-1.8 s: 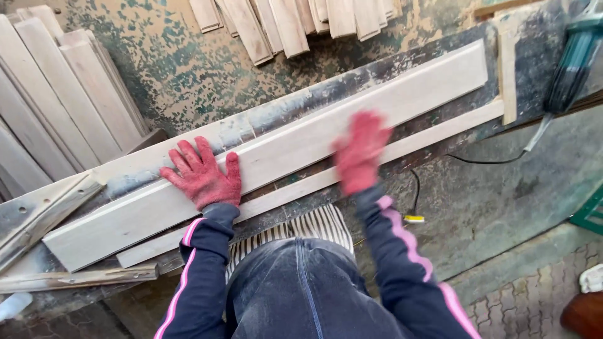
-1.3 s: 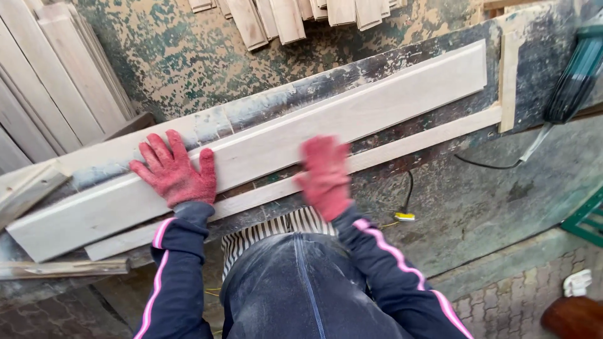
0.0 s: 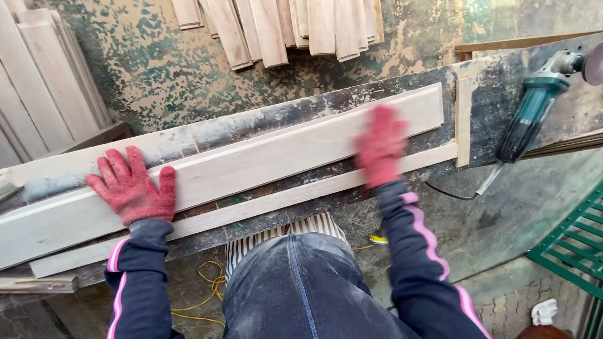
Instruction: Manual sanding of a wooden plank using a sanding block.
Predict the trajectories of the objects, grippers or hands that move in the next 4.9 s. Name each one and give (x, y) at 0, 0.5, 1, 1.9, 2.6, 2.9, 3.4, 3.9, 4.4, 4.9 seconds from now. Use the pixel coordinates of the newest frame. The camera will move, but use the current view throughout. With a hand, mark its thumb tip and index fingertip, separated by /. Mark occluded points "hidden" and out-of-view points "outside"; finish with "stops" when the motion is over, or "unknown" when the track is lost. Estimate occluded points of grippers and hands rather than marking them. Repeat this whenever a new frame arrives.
wide pale wooden plank: (221, 172) (222, 172) (229, 172) (226, 177) (207, 178) (200, 181) (188, 187) (194, 187) (191, 186) (187, 186)
small grey sanding block: hidden hidden hidden (397, 141) (249, 178) (336, 159) (300, 172) (268, 186) (258, 165) (206, 167)
right hand: (368, 132)/(374, 104) (335, 146)/(352, 113) (290, 194)/(298, 160) (382, 155)/(401, 130) (242, 223)/(238, 176) (328, 197)/(326, 157) (304, 207)/(293, 174) (276, 221)/(261, 188) (259, 202)/(250, 164) (205, 210)/(193, 173)

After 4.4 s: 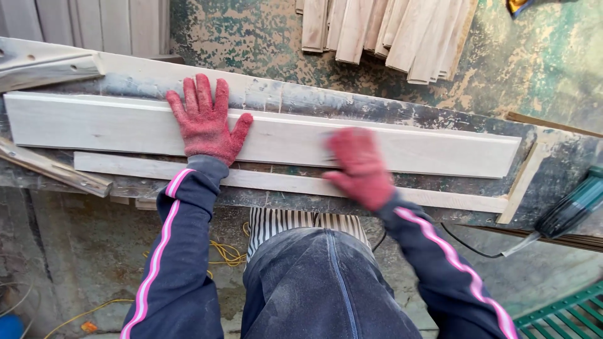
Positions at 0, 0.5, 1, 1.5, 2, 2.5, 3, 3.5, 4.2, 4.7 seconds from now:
wide pale wooden plank: (266, 138) (259, 137) (293, 135) (299, 136) (294, 142) (294, 142) (293, 141) (264, 139) (236, 164) (183, 166)
small grey sanding block: (337, 144) (291, 126) (353, 140) (409, 153) (459, 164) (409, 165) (411, 160) (292, 147) (322, 163) outside
left hand: (252, 116)/(222, 82) (254, 118)/(223, 80) (248, 113)/(220, 76) (250, 114)/(225, 79) (251, 117)/(226, 84) (252, 117)/(226, 83) (251, 116)/(224, 82) (246, 116)/(217, 83) (211, 139)/(175, 110) (44, 164)/(26, 149)
right hand: (323, 180)/(329, 141) (274, 167)/(276, 126) (369, 159)/(399, 128) (424, 152)/(460, 134) (425, 173)/(453, 162) (383, 189)/(412, 159) (395, 182)/(401, 167) (277, 192)/(285, 145) (314, 198)/(316, 161) (15, 215)/(1, 163)

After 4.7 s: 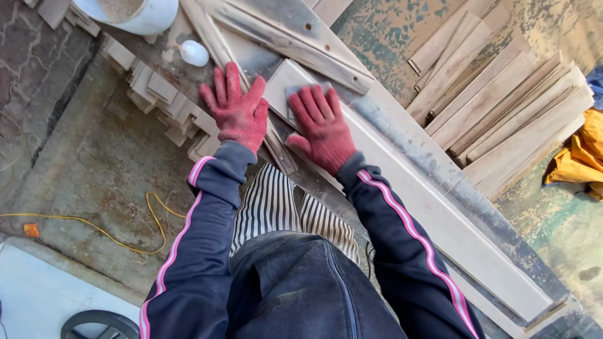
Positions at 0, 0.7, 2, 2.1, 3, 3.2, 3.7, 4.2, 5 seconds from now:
wide pale wooden plank: (400, 186) (382, 164) (388, 175) (396, 178) (428, 196) (431, 198) (433, 205) (427, 204) (436, 204)
small grey sanding block: (302, 99) (331, 143) (399, 193) (370, 163) (332, 102) (399, 156) (341, 120) (353, 152) (387, 164)
left hand: (265, 102)/(261, 80) (246, 86)/(249, 75) (249, 72)/(230, 43) (252, 76)/(242, 51) (271, 95)/(269, 79) (271, 95)/(269, 83) (270, 92)/(266, 80) (271, 93)/(267, 79) (281, 95)/(285, 59)
right hand: (285, 148)/(292, 97) (314, 181)/(321, 141) (373, 222)/(389, 189) (345, 193)/(362, 160) (291, 119)/(320, 94) (373, 159)/(401, 146) (307, 138)/(332, 113) (314, 166)/(341, 144) (358, 172)/(379, 155)

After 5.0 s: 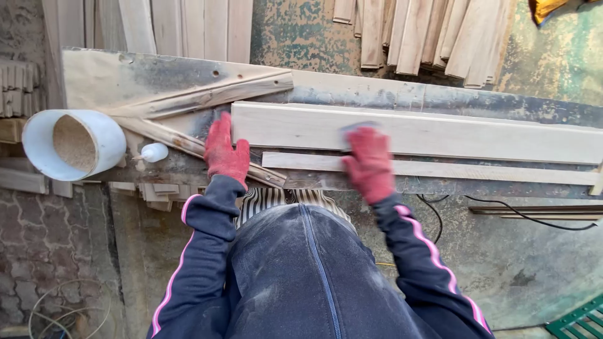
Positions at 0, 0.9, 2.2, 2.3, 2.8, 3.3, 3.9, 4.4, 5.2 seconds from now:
wide pale wooden plank: (419, 136) (463, 151) (450, 175) (447, 173) (437, 173) (439, 177) (430, 185) stops
small grey sanding block: (358, 133) (455, 143) (245, 161) (289, 146) (294, 163) (290, 169) (238, 162) (259, 166) (259, 172)
left hand: (243, 143)/(227, 117) (227, 102)/(270, 94) (228, 124)/(271, 96) (221, 116)/(279, 101) (210, 116)/(269, 100) (203, 121)/(263, 103) (207, 127)/(264, 105) (201, 126)/(259, 108) (202, 123)/(257, 106)
right hand: (341, 155)/(348, 130) (432, 158)/(459, 132) (217, 226)/(226, 154) (262, 193)/(276, 136) (266, 206)/(286, 146) (274, 211)/(284, 158) (233, 211)/(229, 154) (252, 210)/(250, 154) (244, 221)/(250, 164)

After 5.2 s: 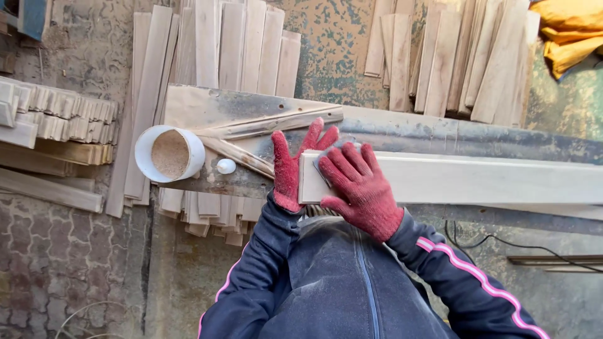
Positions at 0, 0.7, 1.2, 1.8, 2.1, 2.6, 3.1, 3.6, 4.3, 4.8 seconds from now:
wide pale wooden plank: (471, 180) (491, 174) (500, 167) (507, 164) (495, 167) (490, 176) (508, 164) (505, 166) (498, 167) (497, 166)
small grey sanding block: (330, 166) (346, 149) (369, 155) hidden hidden hidden hidden hidden (469, 162) (475, 171)
left hand: (274, 136)/(318, 123) (275, 134)/(326, 120) (288, 127)/(329, 116) (290, 125)/(328, 114) (283, 125)/(329, 115) (292, 121)/(340, 110) (291, 119)/(340, 105) (282, 117)/(326, 105) (282, 123)/(324, 112) (283, 127)/(327, 115)
right hand: (317, 206)/(322, 160) (314, 207)/(324, 157) (322, 199)/(346, 156) (312, 198)/(342, 139) (378, 174)/(402, 139) (305, 229)/(310, 169) (292, 213)/(312, 146) (345, 198)/(375, 155) (455, 168)/(476, 147) (456, 178)/(477, 158)

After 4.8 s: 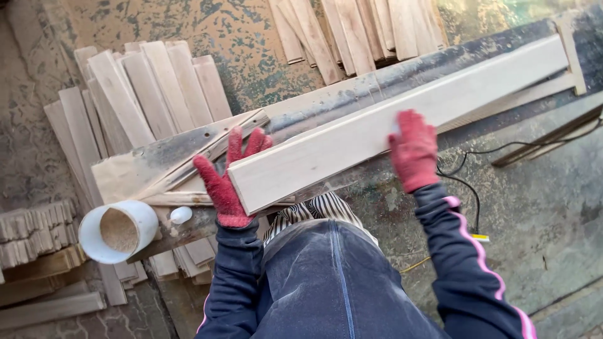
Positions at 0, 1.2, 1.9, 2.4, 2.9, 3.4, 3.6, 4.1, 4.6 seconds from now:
wide pale wooden plank: (405, 115) (394, 122) (395, 119) (419, 103) (413, 110) (391, 106) (384, 114) (381, 124) (383, 128)
small grey sanding block: (401, 123) (390, 115) (405, 110) (414, 108) (412, 107) hidden hidden hidden hidden
left hand: (194, 160)/(238, 130) (199, 159)/(243, 130) (209, 152)/(245, 133) (261, 154)/(245, 150) (224, 145)/(209, 135) (286, 156)/(273, 144) (290, 150)/(273, 150) (279, 160)/(264, 144) (278, 162)/(263, 145)
right hand: (387, 137)/(399, 111) (379, 127)/(393, 98) (307, 193)/(320, 142) (404, 113)/(415, 94) (401, 113)/(413, 93) (295, 178)/(294, 145) (361, 138)/(372, 114) (285, 204)/(283, 168) (296, 211)/(292, 174)

